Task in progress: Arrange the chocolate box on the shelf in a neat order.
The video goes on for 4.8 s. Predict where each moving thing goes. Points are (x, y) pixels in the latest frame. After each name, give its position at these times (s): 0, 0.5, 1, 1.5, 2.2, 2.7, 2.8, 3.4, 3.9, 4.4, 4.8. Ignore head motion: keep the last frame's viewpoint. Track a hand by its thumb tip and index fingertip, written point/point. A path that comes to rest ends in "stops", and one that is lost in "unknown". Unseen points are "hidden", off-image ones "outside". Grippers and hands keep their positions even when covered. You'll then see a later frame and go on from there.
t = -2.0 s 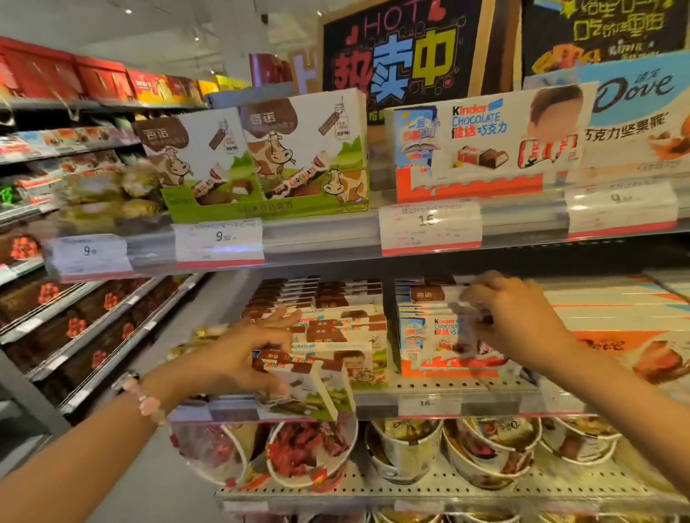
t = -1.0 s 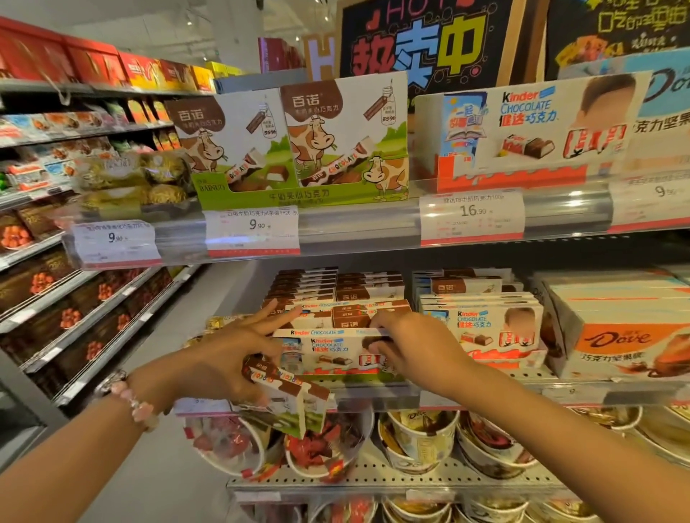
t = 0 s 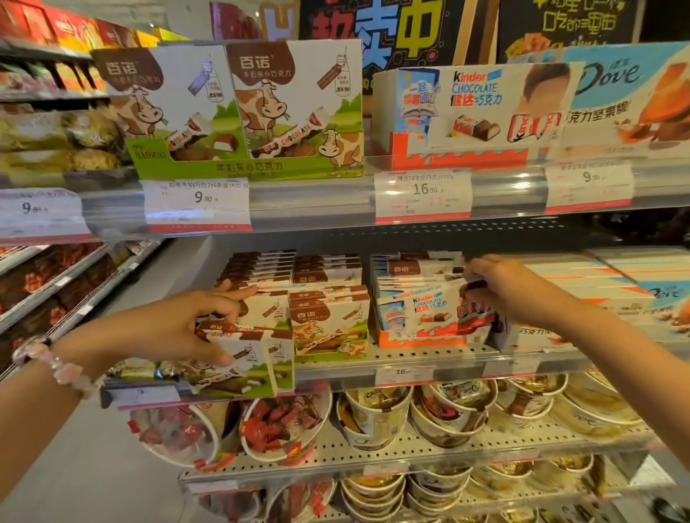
green and white cow-print Bainuo box: (232, 363) (232, 362) (230, 363) (230, 356) (247, 350) (236, 300) (235, 301) (252, 319) (259, 328) (252, 326) (249, 329)
green and white cow-print Bainuo box: (278, 361) (283, 353) (283, 355) (280, 343) (302, 341) (340, 283) (338, 294) (345, 306) (356, 298) (327, 313) (324, 318)
left hand: (233, 367)/(231, 336) (239, 361)/(235, 336) (237, 367)/(232, 341) (242, 349)/(242, 331) (245, 355)/(229, 331) (226, 304)/(205, 295) (225, 306)/(208, 298) (247, 316)/(240, 298) (253, 326)/(248, 316) (231, 332)/(252, 288) (245, 337)/(249, 283)
right hand: (465, 294)/(459, 280) (462, 299)/(464, 288) (466, 306)/(449, 287) (267, 357)/(262, 297) (278, 343)/(291, 309) (345, 283)/(348, 254) (344, 290)/(346, 265) (352, 304)/(359, 285) (360, 297)/(369, 279) (333, 304)/(332, 279) (331, 306)/(332, 285)

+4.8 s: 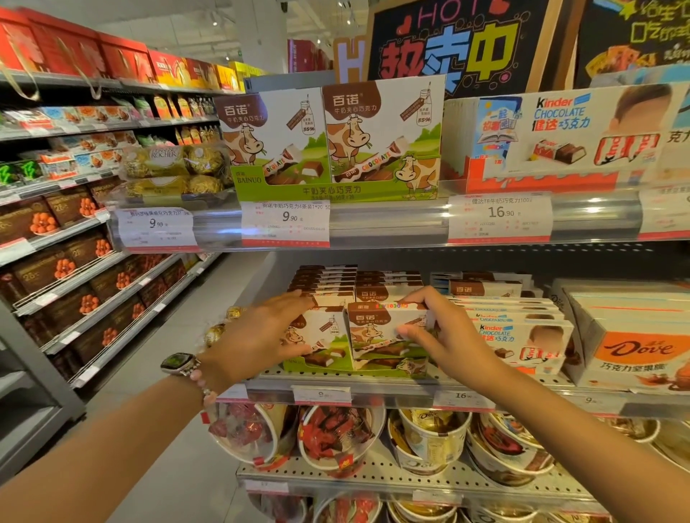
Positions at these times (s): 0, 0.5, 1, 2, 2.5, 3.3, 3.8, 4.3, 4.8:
white and orange Kinder chocolate box: hidden hidden hidden hidden (400, 307) (394, 308) (403, 260) (457, 265) (531, 309)
left hand: (310, 345)/(315, 294) (313, 345)/(319, 300) (344, 330)/(338, 308) (359, 335)/(368, 299) (354, 339)/(368, 306) (359, 328)/(366, 307) (361, 353)/(366, 297) (383, 326)/(370, 281) (439, 330)/(435, 280)
right hand: (395, 322)/(398, 302) (392, 324)/(392, 309) (387, 330)/(387, 308) (394, 288)/(387, 291) (386, 302)/(386, 310) (380, 300)/(381, 309) (454, 205)/(445, 250) (507, 239)/(498, 235) (570, 287)/(556, 274)

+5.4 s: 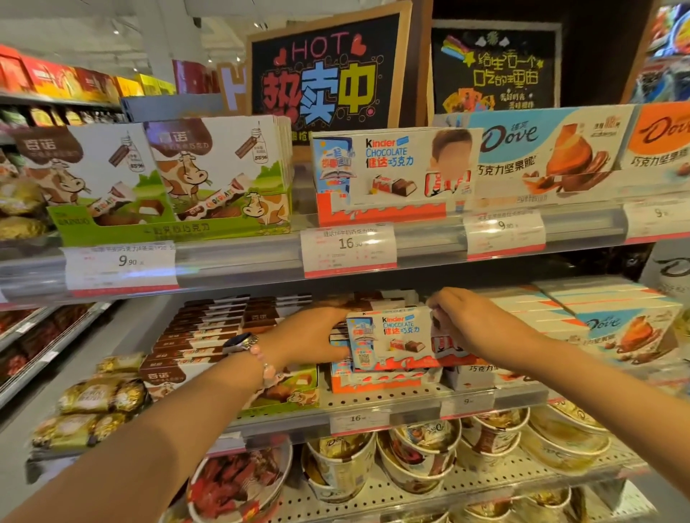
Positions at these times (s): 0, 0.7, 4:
white and orange Kinder chocolate box: (408, 339) (391, 352) (393, 352)
green and white cow-print Bainuo box: (372, 309) (372, 309) (383, 298)
left hand: (357, 351)/(368, 321) (366, 349)/(375, 327) (358, 350)/(345, 336)
right hand: (429, 307)/(423, 302) (394, 290)/(385, 287) (384, 305)/(383, 294)

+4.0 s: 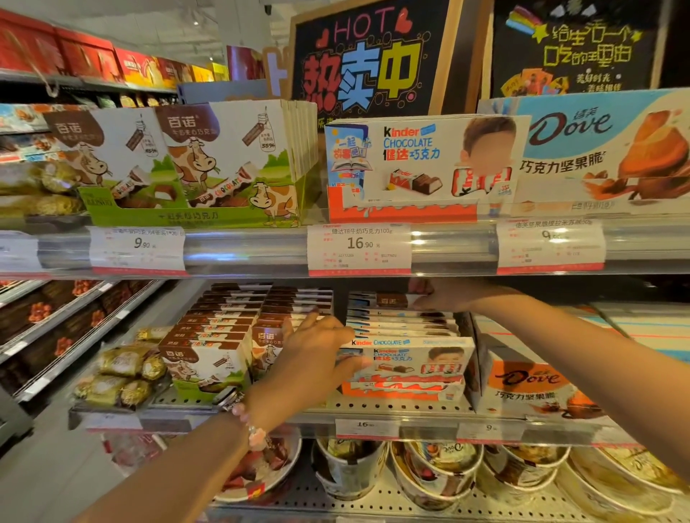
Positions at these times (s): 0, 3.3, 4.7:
white and orange Kinder chocolate box: (408, 362) (361, 358) (401, 354)
left hand: (369, 355)/(359, 337) (334, 336)/(348, 334) (379, 360)/(392, 335)
right hand: (408, 308)/(408, 297) (343, 352)/(332, 314) (412, 362)/(389, 305)

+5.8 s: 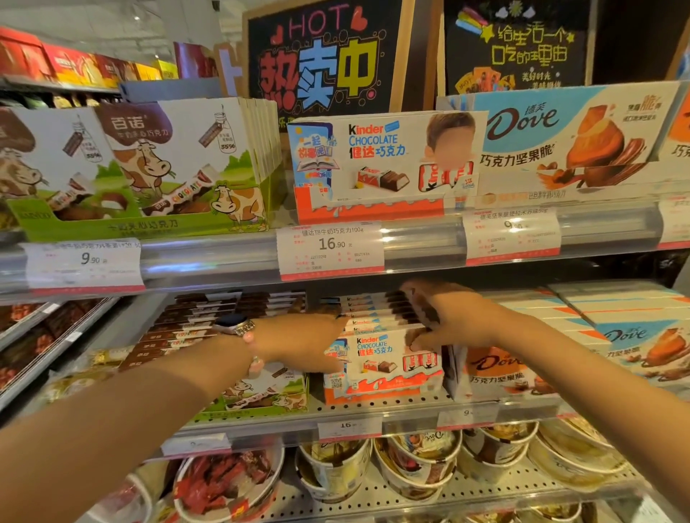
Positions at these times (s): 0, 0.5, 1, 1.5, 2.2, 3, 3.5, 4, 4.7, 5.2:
white and orange Kinder chocolate box: (383, 360) (381, 358) (381, 352) (381, 356) (383, 362) (380, 369) (382, 375) stops
blue and white Dove box: hidden hidden hidden hidden hidden hidden (510, 325) (533, 331) (528, 320) (532, 322)
left hand: (346, 367)/(354, 326) (339, 350)/(359, 322) (364, 363)/(356, 329) (371, 368)/(370, 330) (371, 367)/(363, 332) (361, 379)/(373, 344) (467, 351)/(465, 316) (537, 373)/(516, 335) (528, 359)/(520, 339) (526, 363)/(516, 324)
right hand: (404, 341)/(395, 297) (415, 330)/(406, 324) (393, 361)/(379, 316) (396, 366)/(379, 325) (395, 362)/(385, 304) (415, 323)/(408, 284) (532, 303)/(513, 306) (575, 328)/(566, 333) (567, 331)/(549, 318) (564, 326)/(555, 314)

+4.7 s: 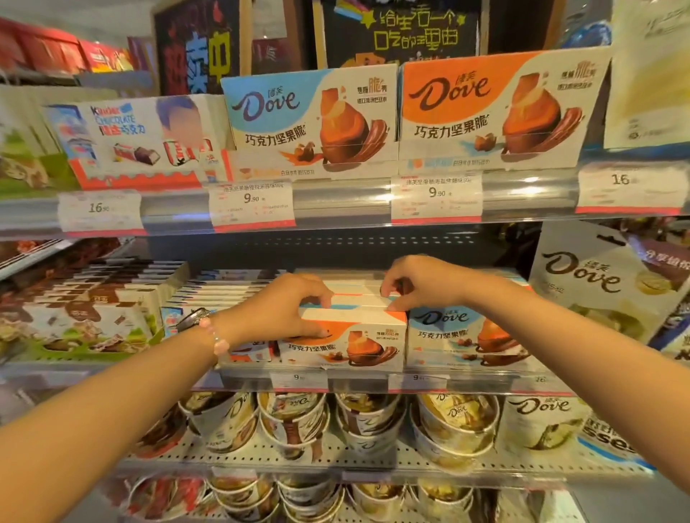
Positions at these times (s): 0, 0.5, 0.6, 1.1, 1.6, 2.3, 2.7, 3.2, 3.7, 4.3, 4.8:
blue and white Dove box: (354, 295) (351, 297) (347, 296) (381, 279) (466, 298) (470, 334) stops
orange and white Dove box: hidden hidden hidden hidden hidden (463, 290) (463, 290) (462, 291) (463, 290) (458, 272) (372, 295)
left hand: (331, 328)/(333, 311) (328, 331)/(329, 296) (325, 333)/(325, 279) (316, 327)/(319, 292) (405, 314)/(403, 268) (412, 318)/(413, 306) (414, 319)/(428, 295) (414, 320)/(426, 296) (376, 316)/(384, 280) (314, 312)/(318, 292) (300, 315)/(318, 295)
right hand: (384, 307)/(379, 296) (379, 302)/(382, 292) (377, 288)/(376, 282) (432, 247)/(416, 226) (526, 268)/(505, 260) (536, 318)/(511, 292) (519, 323)/(506, 308) (469, 289)/(465, 288) (473, 295)/(476, 293) (494, 264)/(482, 248) (417, 282)/(402, 256)

